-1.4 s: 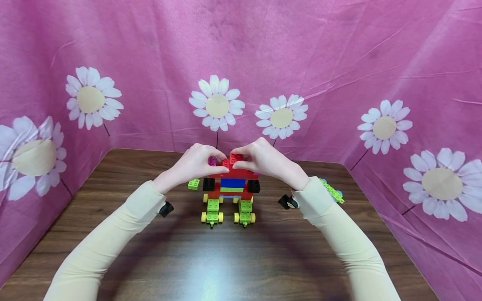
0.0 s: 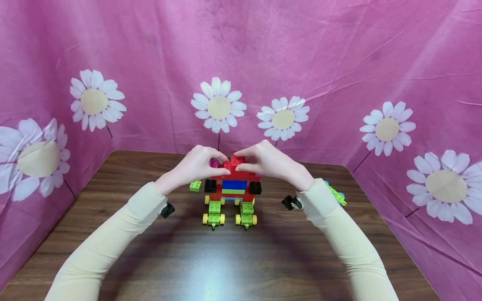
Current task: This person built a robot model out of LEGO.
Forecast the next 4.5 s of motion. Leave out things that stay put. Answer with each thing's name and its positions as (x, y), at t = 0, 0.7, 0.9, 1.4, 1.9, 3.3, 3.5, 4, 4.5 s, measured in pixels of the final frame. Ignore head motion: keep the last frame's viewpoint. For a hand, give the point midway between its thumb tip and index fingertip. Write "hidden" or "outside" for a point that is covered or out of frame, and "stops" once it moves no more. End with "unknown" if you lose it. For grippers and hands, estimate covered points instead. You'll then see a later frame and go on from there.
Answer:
small lime green LEGO brick: (196, 186) (196, 186) (196, 186) (196, 186) (196, 186) (196, 186) (196, 186) (195, 186) (185, 184)
left hand: (233, 169) (233, 169) (233, 169) (230, 166) (192, 152) (194, 185) (195, 186) (194, 187) (184, 186)

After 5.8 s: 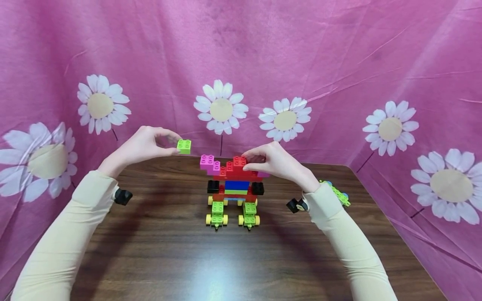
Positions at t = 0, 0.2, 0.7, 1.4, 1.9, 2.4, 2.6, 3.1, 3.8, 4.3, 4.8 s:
small lime green LEGO brick: (185, 146) (190, 142) (220, 149) (237, 154) (240, 157) stops
left hand: (181, 147) (187, 143) (219, 149) (237, 156) (240, 159) stops
right hand: (247, 165) (248, 166) (250, 167) (252, 168) (253, 169) stops

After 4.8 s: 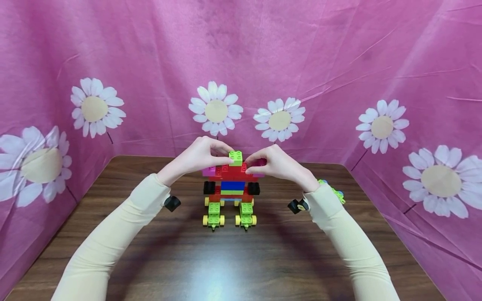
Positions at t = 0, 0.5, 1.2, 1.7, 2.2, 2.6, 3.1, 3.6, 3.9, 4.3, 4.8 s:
lime green LEGO car base with blue wheels: (334, 192) (334, 192) (334, 192) (334, 192) (334, 192) (328, 190) (327, 190) (323, 184) (319, 175) (310, 160) (287, 143)
right hand: (250, 171) (276, 154) (315, 158) (330, 173) (332, 186) (333, 188) (332, 190) (331, 184) (327, 173) (319, 158) (296, 142)

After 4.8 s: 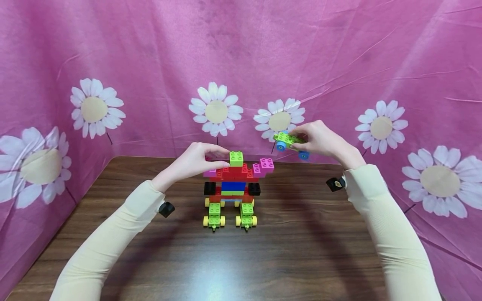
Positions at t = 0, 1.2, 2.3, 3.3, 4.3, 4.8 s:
lime green LEGO car base with blue wheels: (293, 144) (241, 148) (236, 153) stops
left hand: (233, 161) (218, 167) stops
right hand: (296, 143) (242, 148) (236, 155) (235, 155) (236, 157) (240, 154)

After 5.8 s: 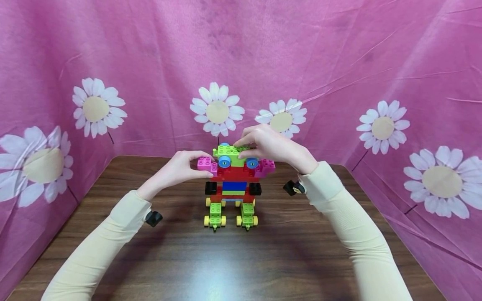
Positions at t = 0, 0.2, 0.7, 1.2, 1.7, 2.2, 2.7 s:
right hand: (241, 155) (240, 155) (241, 154) (255, 147) (276, 153) (273, 164) unknown

